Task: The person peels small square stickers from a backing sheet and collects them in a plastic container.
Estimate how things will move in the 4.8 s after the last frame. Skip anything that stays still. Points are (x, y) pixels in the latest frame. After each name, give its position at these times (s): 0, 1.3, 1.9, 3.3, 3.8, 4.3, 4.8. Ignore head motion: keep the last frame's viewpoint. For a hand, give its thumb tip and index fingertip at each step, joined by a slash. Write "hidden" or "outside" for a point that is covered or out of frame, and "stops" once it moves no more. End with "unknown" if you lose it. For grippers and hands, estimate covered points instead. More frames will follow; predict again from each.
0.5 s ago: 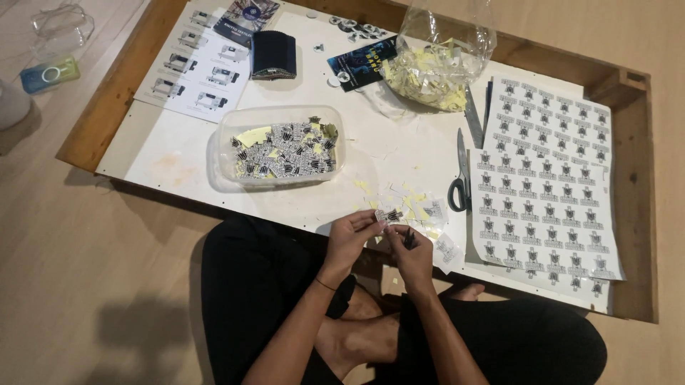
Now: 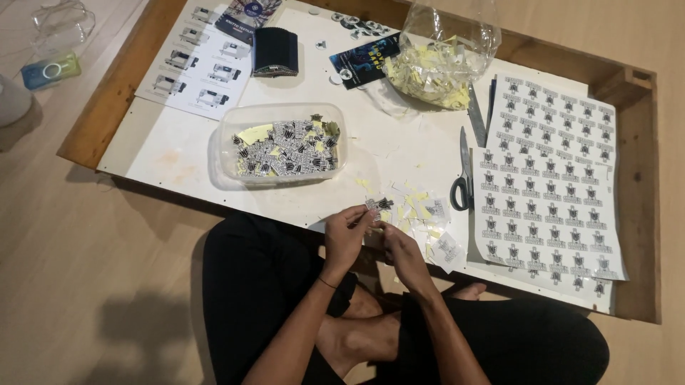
small black-and-white printed sticker: (379, 204) (386, 210) stops
small black cutting tool: hidden (384, 238) (384, 238) (397, 233) (401, 234) (409, 235) (415, 231)
left hand: (375, 213)/(371, 210) (381, 213)/(376, 212) (379, 214)/(374, 212) (380, 214)/(376, 216) (379, 216)/(377, 218) (383, 217)/(380, 217) (383, 216)/(385, 222)
right hand: (390, 228)/(372, 226) (382, 232)/(380, 225) (384, 232)/(377, 231) (382, 232)/(384, 229) (386, 233)/(385, 233) (385, 231)/(386, 229) (393, 226)/(392, 228)

